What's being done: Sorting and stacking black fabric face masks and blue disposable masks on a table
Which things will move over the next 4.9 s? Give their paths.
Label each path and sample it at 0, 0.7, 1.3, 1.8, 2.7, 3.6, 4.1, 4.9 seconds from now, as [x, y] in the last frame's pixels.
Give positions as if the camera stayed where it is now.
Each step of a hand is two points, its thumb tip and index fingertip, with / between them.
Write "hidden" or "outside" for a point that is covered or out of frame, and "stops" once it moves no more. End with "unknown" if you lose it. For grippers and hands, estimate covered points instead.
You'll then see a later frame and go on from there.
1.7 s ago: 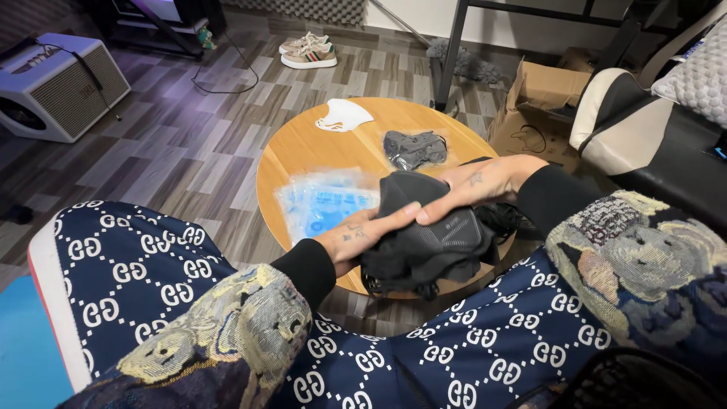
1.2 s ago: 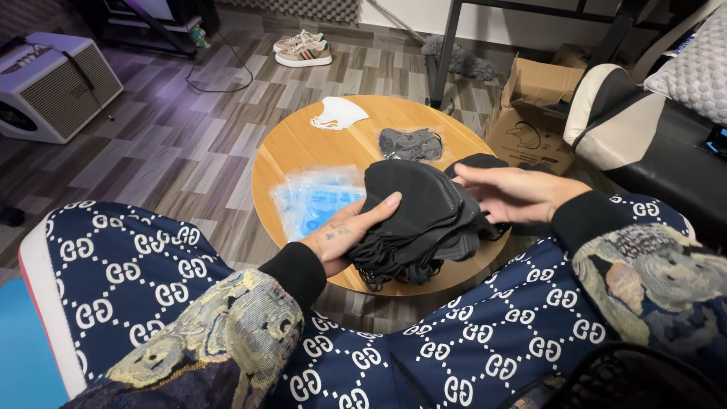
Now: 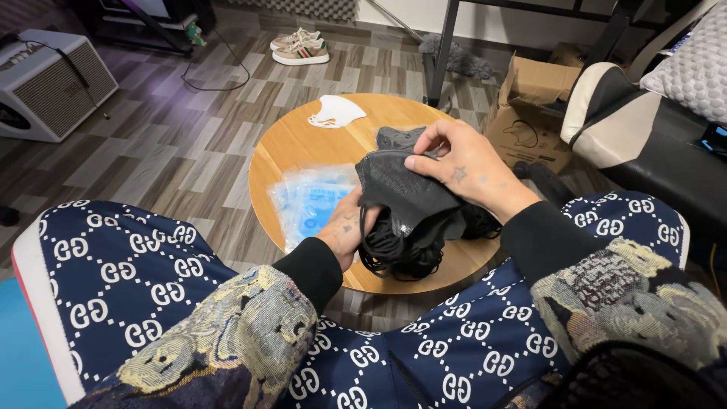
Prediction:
thick stack of black fabric masks: [409, 210] [416, 201] [432, 207] [426, 206] [421, 220] [419, 230] stops
left hand: [399, 185]/[396, 183] [407, 177]/[396, 188] [430, 186]/[414, 195] [422, 197]/[387, 205] [410, 240]/[385, 238] [343, 227]/[344, 228] [345, 229]/[345, 231] [367, 183]/[358, 195]
right hand: [409, 170]/[417, 153] [474, 145]/[446, 153] [513, 141]/[450, 161] [457, 153]/[438, 198] [425, 194]/[450, 208] [459, 191]/[469, 178] [458, 204]/[469, 181] [388, 204]/[383, 196]

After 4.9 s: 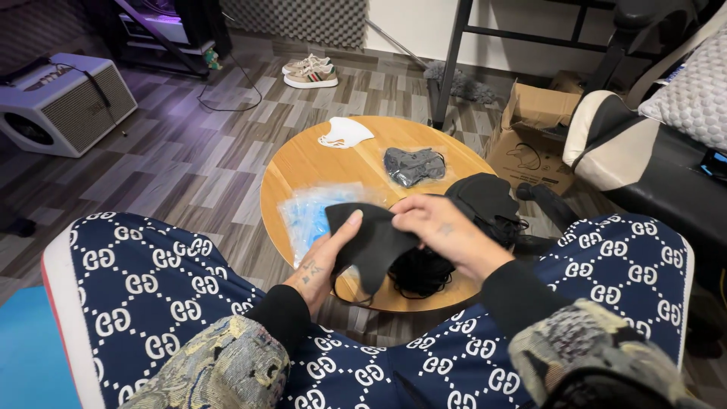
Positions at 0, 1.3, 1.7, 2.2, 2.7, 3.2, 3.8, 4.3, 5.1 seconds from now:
black fabric mask: [368, 241] [363, 248] [365, 246] [339, 233] hidden hidden hidden hidden hidden
black fabric mask: hidden hidden hidden [400, 238] [364, 237] [370, 241] [365, 240] [345, 243] [350, 245]
left hand: [379, 201]/[368, 212] [356, 232]/[358, 235] [354, 226]/[355, 229] [343, 220]/[349, 228] [342, 208]/[360, 221] [344, 208]/[353, 215] [353, 211]/[366, 224] [336, 227]/[330, 241] [345, 229]/[341, 242]
right hand: [396, 222]/[391, 214] [463, 215]/[473, 201] [474, 205]/[475, 202] [425, 208]/[418, 210] [391, 223]/[398, 221] [389, 218]/[381, 223] [383, 219]/[376, 224] [443, 207]/[448, 194] [458, 209]/[464, 195]

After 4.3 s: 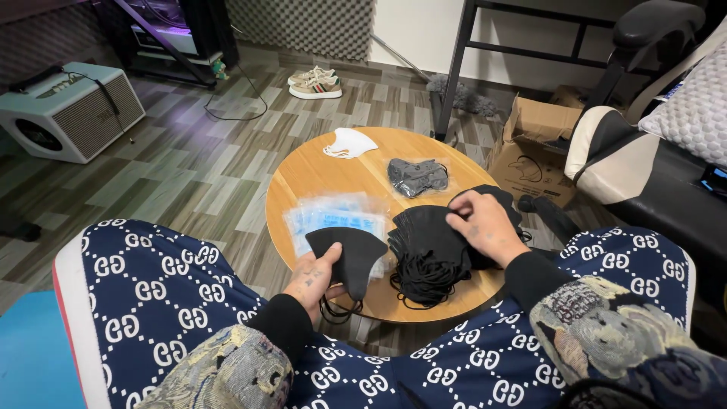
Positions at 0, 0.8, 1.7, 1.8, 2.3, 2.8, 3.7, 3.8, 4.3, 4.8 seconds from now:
black fabric mask: hidden hidden [372, 261] [369, 256] [371, 254] [369, 255] [374, 253] [372, 253] [346, 255] [354, 255]
left hand: [341, 238]/[335, 252] [350, 241]/[346, 254] [363, 238]/[366, 255] [369, 238]/[370, 254] [355, 218]/[366, 240] [360, 230]/[366, 250] [337, 218]/[356, 216] [344, 215]/[366, 223] [339, 249]/[331, 263] [353, 242]/[344, 258]
right hand: [446, 220]/[452, 207] [462, 222]/[468, 208] [402, 243]/[398, 241] [392, 240]/[391, 236] [389, 239]/[392, 233] [389, 235]/[392, 225] [388, 234]/[379, 245] [386, 228]/[378, 239] [426, 223]/[425, 223] [453, 238]/[469, 216]

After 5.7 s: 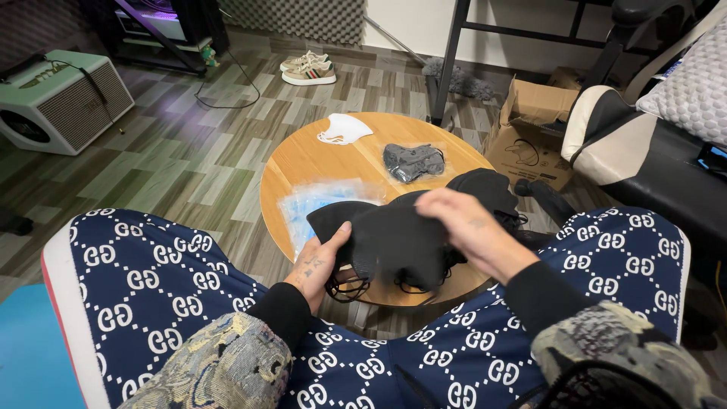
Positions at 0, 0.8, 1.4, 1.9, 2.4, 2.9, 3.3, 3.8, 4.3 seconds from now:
black fabric mask: [401, 236] [364, 238] [373, 237] [370, 238] [352, 240] [355, 240] [357, 241] [361, 233] hidden
black fabric mask: hidden hidden hidden hidden hidden hidden hidden [477, 197] [365, 244]
left hand: [355, 221]/[352, 230] [335, 184]/[358, 214] [340, 202]/[345, 194] [335, 201]/[358, 202] [348, 234]/[340, 247] [348, 232]/[343, 244] [347, 235]/[341, 249] [359, 225]/[362, 237] [364, 230]/[364, 244]
right hand: [420, 206]/[413, 205] [393, 221]/[396, 218] [393, 216]/[386, 220] [391, 214]/[380, 223] [415, 206]/[412, 203] [439, 220]/[450, 193] [450, 211]/[460, 198] [488, 172]/[484, 172] [387, 219]/[384, 214]

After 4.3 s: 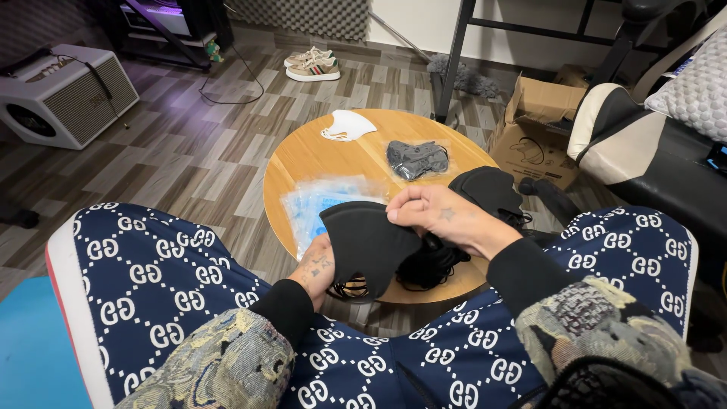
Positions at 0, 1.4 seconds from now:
left hand: [368, 227]/[368, 242] [336, 202]/[353, 197]

